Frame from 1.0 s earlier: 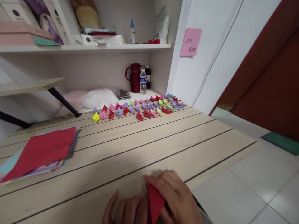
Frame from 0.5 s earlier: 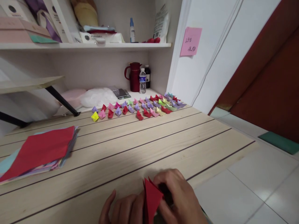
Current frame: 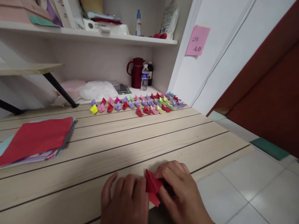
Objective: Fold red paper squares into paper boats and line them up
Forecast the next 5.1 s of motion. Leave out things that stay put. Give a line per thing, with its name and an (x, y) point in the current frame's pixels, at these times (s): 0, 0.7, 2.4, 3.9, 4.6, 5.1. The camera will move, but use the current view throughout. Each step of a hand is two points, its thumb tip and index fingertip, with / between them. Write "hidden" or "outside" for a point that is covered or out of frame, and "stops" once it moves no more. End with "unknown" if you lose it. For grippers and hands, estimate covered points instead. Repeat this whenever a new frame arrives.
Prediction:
folded red paper boat: (153, 187) (152, 189) (153, 193) (149, 190) (149, 190) (170, 195)
left hand: (139, 188)/(146, 179) (133, 194)/(144, 177) (138, 217)/(152, 193) (135, 183)/(139, 173) (139, 208)/(147, 189) unknown
right hand: (160, 182)/(156, 182) (160, 201)/(150, 180) (164, 211)/(151, 189) (153, 178)/(150, 176) (157, 204)/(149, 179) (167, 203)/(161, 208)

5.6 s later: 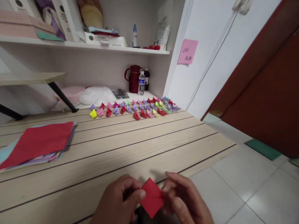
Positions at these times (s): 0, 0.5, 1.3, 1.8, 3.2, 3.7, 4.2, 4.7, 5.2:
folded red paper boat: (151, 197) (147, 193) (146, 186) (145, 183) (143, 183) (158, 165) (123, 119) (123, 123) (124, 130)
left hand: (142, 191)/(142, 200) (137, 173)/(143, 168) (136, 200)/(143, 191) (136, 189)/(135, 191) (135, 216)/(140, 190) unknown
right hand: (178, 201)/(172, 175) (162, 195)/(150, 188) (158, 194)/(151, 189) (149, 178)/(152, 182) (157, 200)/(145, 186) (153, 169)/(156, 170) (122, 120)/(127, 123) (120, 125)/(126, 128) (127, 121)/(123, 115)

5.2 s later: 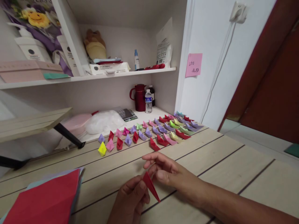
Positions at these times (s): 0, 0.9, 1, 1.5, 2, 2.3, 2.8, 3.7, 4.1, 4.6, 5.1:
folded red paper boat: (150, 185) (153, 186) (153, 184) (154, 183) (153, 184) (152, 185) (152, 185) (143, 182) (144, 180) (143, 183) (145, 184)
left hand: (147, 182)/(146, 184) (148, 183)/(152, 184) (148, 183)/(151, 188) (145, 181)/(148, 178) (148, 182)/(155, 173) (154, 186)/(157, 175) (149, 179)/(157, 175) (143, 179)/(145, 175) (143, 178)/(143, 178) (141, 181)/(141, 177) (143, 180)/(145, 181)
right hand: (157, 178)/(146, 160) (156, 184)/(148, 175) (155, 184)/(146, 173) (152, 186)/(156, 180) (157, 180)/(152, 184) (155, 182)/(151, 187) (159, 184)/(153, 186) (150, 182)/(145, 165) (154, 169)/(153, 185) (144, 197)/(152, 195) (147, 191)/(147, 198)

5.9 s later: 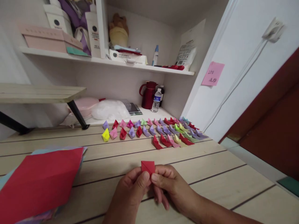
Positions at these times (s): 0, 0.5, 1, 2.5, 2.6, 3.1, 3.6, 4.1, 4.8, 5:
folded red paper boat: (148, 169) (160, 191) (147, 171) (157, 161) (156, 161) (153, 166) (150, 175) (150, 172) stops
left hand: (149, 169)/(153, 176) (162, 191)/(160, 185) (146, 170)/(145, 177) (151, 173)/(154, 174) (152, 173)/(155, 175) (149, 168)/(152, 180) (149, 167)/(142, 199) (147, 167)/(137, 196) (148, 169)/(144, 193) (148, 168)/(147, 180)
right hand: (152, 175)/(149, 187) (166, 196)/(162, 201) (159, 163)/(151, 163) (159, 159)/(161, 166) (159, 160)/(161, 166) (156, 163)/(158, 169) (154, 173)/(154, 178) (151, 178)/(148, 164) (153, 178)/(154, 170) (154, 173)/(155, 167)

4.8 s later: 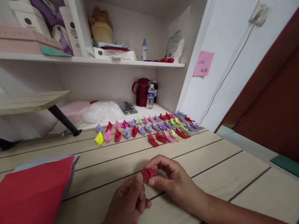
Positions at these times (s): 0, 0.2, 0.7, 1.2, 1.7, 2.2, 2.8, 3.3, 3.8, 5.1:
folded red paper boat: (148, 175) (146, 173) (148, 168) (146, 172) (145, 173) (144, 175) (145, 176) (145, 176) (145, 176) (148, 177)
left hand: (141, 173)/(141, 199) (142, 173)/(143, 184) (146, 180)/(137, 168) (139, 173)/(141, 180) (143, 175)/(140, 191) stops
right hand: (148, 182)/(149, 173) (149, 177)/(150, 169) (152, 168)/(152, 164) (149, 169)/(151, 166) (150, 170)/(150, 171) (151, 182)/(147, 161) (152, 181)/(146, 164) (153, 180)/(149, 172) (157, 181)/(148, 173) (153, 176)/(145, 172)

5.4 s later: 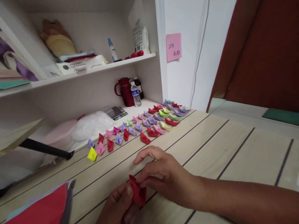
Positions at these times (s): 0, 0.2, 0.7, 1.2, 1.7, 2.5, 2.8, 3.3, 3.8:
folded red paper boat: (138, 190) (138, 191) (139, 191) (142, 181) (141, 187) (143, 183) (146, 185) (148, 187) (149, 185)
left hand: (133, 184)/(138, 202) (134, 185)/(138, 199) (136, 186)/(137, 199) (142, 189)/(136, 175) (139, 193)/(140, 188) (144, 192)/(140, 191) (143, 192)/(143, 184) (144, 193)/(144, 188) (139, 191)/(144, 188)
right hand: (140, 182)/(138, 187) (140, 181)/(140, 188) (141, 184)/(140, 192) (143, 176)/(144, 185) (143, 181)/(143, 188) (143, 181)/(147, 187) (144, 182)/(146, 186) (146, 187)/(146, 186) (147, 188)/(142, 185)

